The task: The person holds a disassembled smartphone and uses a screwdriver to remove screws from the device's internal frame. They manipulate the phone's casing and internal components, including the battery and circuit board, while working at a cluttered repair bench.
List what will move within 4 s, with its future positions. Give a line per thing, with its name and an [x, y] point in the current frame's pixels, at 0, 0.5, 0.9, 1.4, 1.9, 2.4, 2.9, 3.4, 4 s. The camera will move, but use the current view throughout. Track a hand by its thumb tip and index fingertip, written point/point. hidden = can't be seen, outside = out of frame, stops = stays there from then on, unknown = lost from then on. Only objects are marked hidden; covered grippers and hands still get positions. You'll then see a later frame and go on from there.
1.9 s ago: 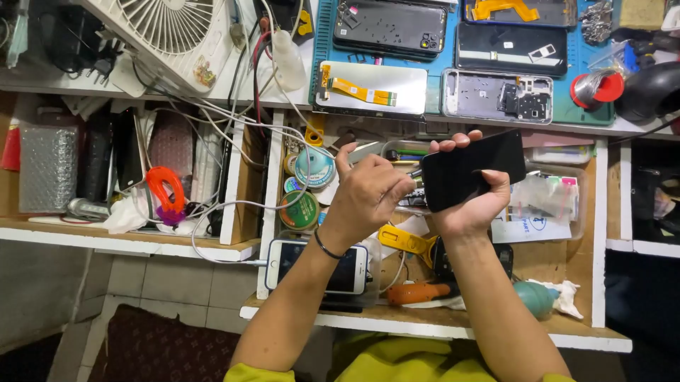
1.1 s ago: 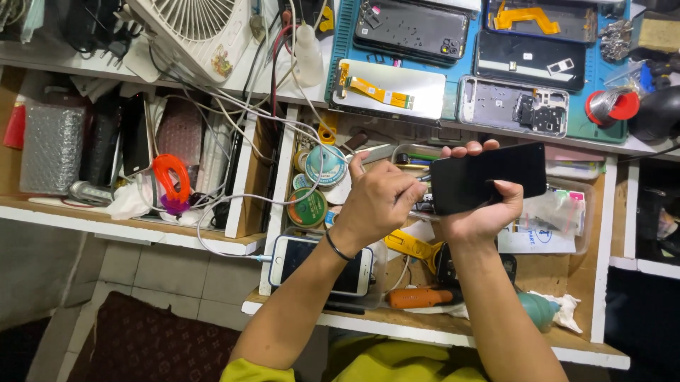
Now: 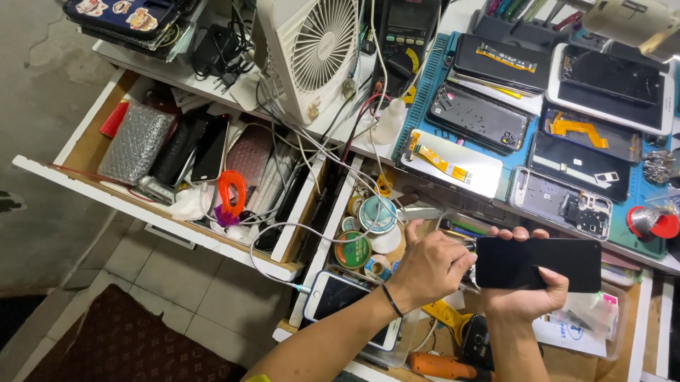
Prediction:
left hand: [472, 257]/[457, 273] [472, 257]/[458, 273] [473, 257]/[459, 273] [477, 271]/[479, 253] [470, 267]/[469, 257] stops
right hand: [545, 273]/[539, 237] [545, 271]/[538, 238] [545, 272]/[540, 238] [556, 273]/[550, 239] [552, 266]/[540, 230] [596, 268]/[539, 230] [589, 263]/[535, 230] [583, 259]/[532, 227] [580, 258]/[533, 228]

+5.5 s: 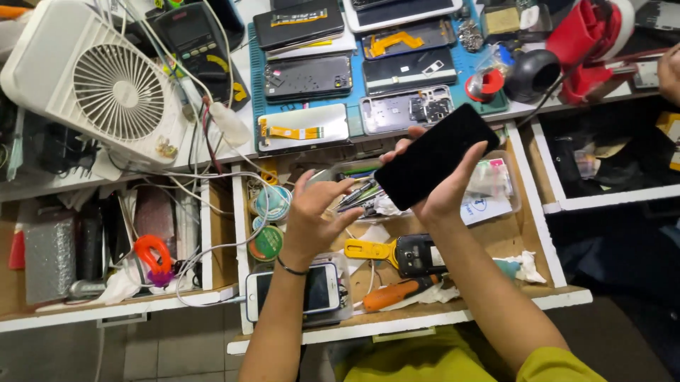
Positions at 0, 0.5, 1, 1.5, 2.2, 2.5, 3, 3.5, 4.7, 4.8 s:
disassembled black smartphone with exposed battery: [437, 157] [406, 150] [408, 157] [407, 158] [410, 162] [407, 162] [405, 161] [388, 181] [401, 166] [401, 167]
left hand: [364, 212]/[355, 181] [389, 178]/[391, 155] [397, 176]/[396, 168] [392, 175]/[399, 172] [390, 176]/[397, 161] [395, 176]/[398, 163] [386, 176]/[381, 155] [391, 176]/[389, 162] [412, 188]/[407, 176] [412, 189]/[407, 178]
right hand: [485, 145]/[410, 128] [437, 151]/[419, 131] [416, 153]/[396, 161] [421, 150]/[396, 165] [425, 169]/[392, 164] [413, 166]/[394, 162] [438, 149]/[397, 153] [412, 168]/[375, 174] [435, 153]/[386, 157] [435, 154]/[385, 158]

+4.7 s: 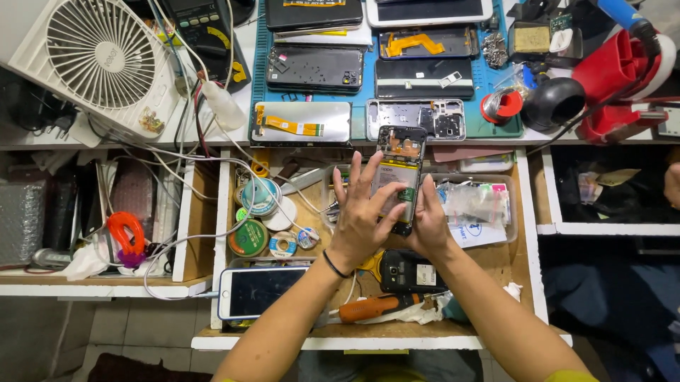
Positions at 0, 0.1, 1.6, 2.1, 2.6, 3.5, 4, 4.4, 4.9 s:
disassembled black smartphone with exposed battery: [398, 179] [399, 180] [400, 182] [390, 191] [389, 191] [405, 176] [408, 175] [419, 167] [395, 155]
left hand: [406, 204]/[403, 189] [406, 204]/[402, 192] [399, 203]/[395, 180] [379, 191]/[387, 170] [383, 192]/[378, 176] [407, 209]/[401, 183] [391, 197]/[380, 175] [402, 207]/[391, 169] [375, 192]/[344, 144]
right hand: [437, 171]/[385, 168] [436, 173]/[383, 168] [447, 184]/[392, 168] [434, 185]/[377, 176] [434, 186]/[380, 178] [452, 171]/[395, 155] [464, 171]/[391, 159] [476, 176]/[407, 151] [470, 197]/[430, 140]

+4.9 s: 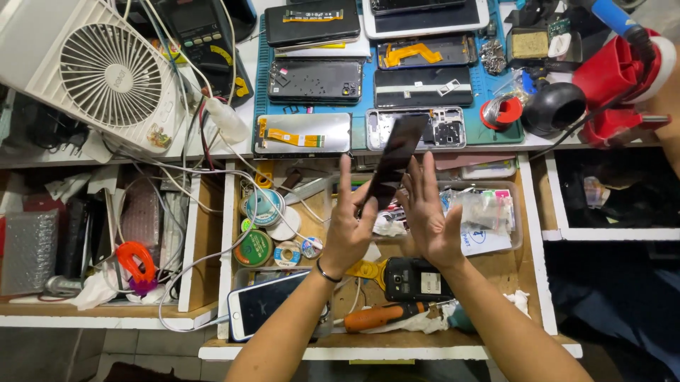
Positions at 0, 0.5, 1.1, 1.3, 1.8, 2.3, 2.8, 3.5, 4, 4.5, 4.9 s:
disassembled black smartphone with exposed battery: [393, 164] [384, 162] [392, 164] [398, 166] [416, 188] [425, 183] [435, 177] [433, 181] [385, 191] [381, 225] [395, 212]
left hand: [375, 202]/[343, 156] [359, 194]/[322, 152] [370, 204]/[327, 160] [384, 212]/[340, 170] [377, 212]/[323, 176] [395, 214]/[385, 179] [416, 232]/[402, 183] [403, 219]/[398, 191] [342, 184]/[319, 159] [369, 197]/[349, 158] [363, 191]/[353, 158]
right hand: [467, 205]/[427, 149] [449, 230]/[439, 161] [430, 224]/[429, 160] [427, 223]/[433, 157] [471, 182]/[399, 166] [480, 179]/[413, 157] [488, 179]/[426, 151] [494, 186]/[418, 152] [463, 179]/[379, 179] [419, 192]/[363, 208] [426, 188]/[374, 197]

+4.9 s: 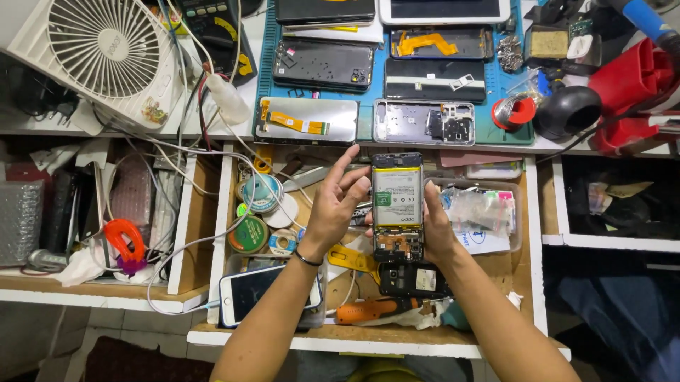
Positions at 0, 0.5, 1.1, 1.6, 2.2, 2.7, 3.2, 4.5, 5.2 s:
disassembled black smartphone with exposed battery: [397, 207] [398, 214] [466, 178] [463, 178] [427, 191] [403, 210] [393, 219] [401, 215] [395, 226]
small dark precision screwdriver: hidden hidden [370, 182] [370, 182] [357, 180] [351, 151] [374, 175] [402, 163] [383, 169]
left hand: [366, 183]/[357, 147] [363, 186]/[368, 158] [347, 174]/[346, 166] [352, 184]/[376, 161] [340, 198]/[351, 183] [359, 160]/[317, 132] [384, 181]/[373, 162] [414, 169]/[422, 156] [408, 174]/[379, 160]
right hand: [431, 184]/[377, 190] [440, 181]/[376, 197] [490, 174]/[457, 153] [484, 173]/[465, 142] [434, 179]/[415, 166] [398, 203]/[393, 180] [387, 214]/[383, 177] [400, 202]/[401, 165] [386, 214]/[383, 178]

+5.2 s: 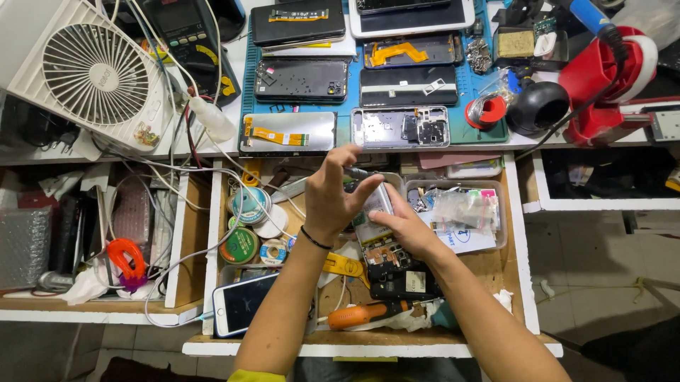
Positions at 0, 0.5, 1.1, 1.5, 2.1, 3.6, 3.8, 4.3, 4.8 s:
disassembled black smartphone with exposed battery: [378, 228] [386, 214] [385, 214] [384, 216] [382, 219] [391, 205] stops
small dark precision screwdriver: [359, 173] [364, 168] [361, 171] [359, 169] [357, 168] [336, 171] [340, 177] stops
left hand: [382, 176]/[353, 165] [378, 176]/[362, 153] [381, 177]/[365, 148] [375, 176]/[359, 149] [368, 174]/[358, 148] [347, 166]/[329, 153] [355, 170]/[342, 159] stops
right hand: [368, 217]/[364, 183] [378, 206]/[375, 177] [378, 207]/[376, 176] [376, 208]/[375, 175] [374, 210]/[374, 171] [397, 182]/[394, 200] [393, 184]/[390, 202] [390, 188]/[386, 204] [387, 189]/[384, 205]

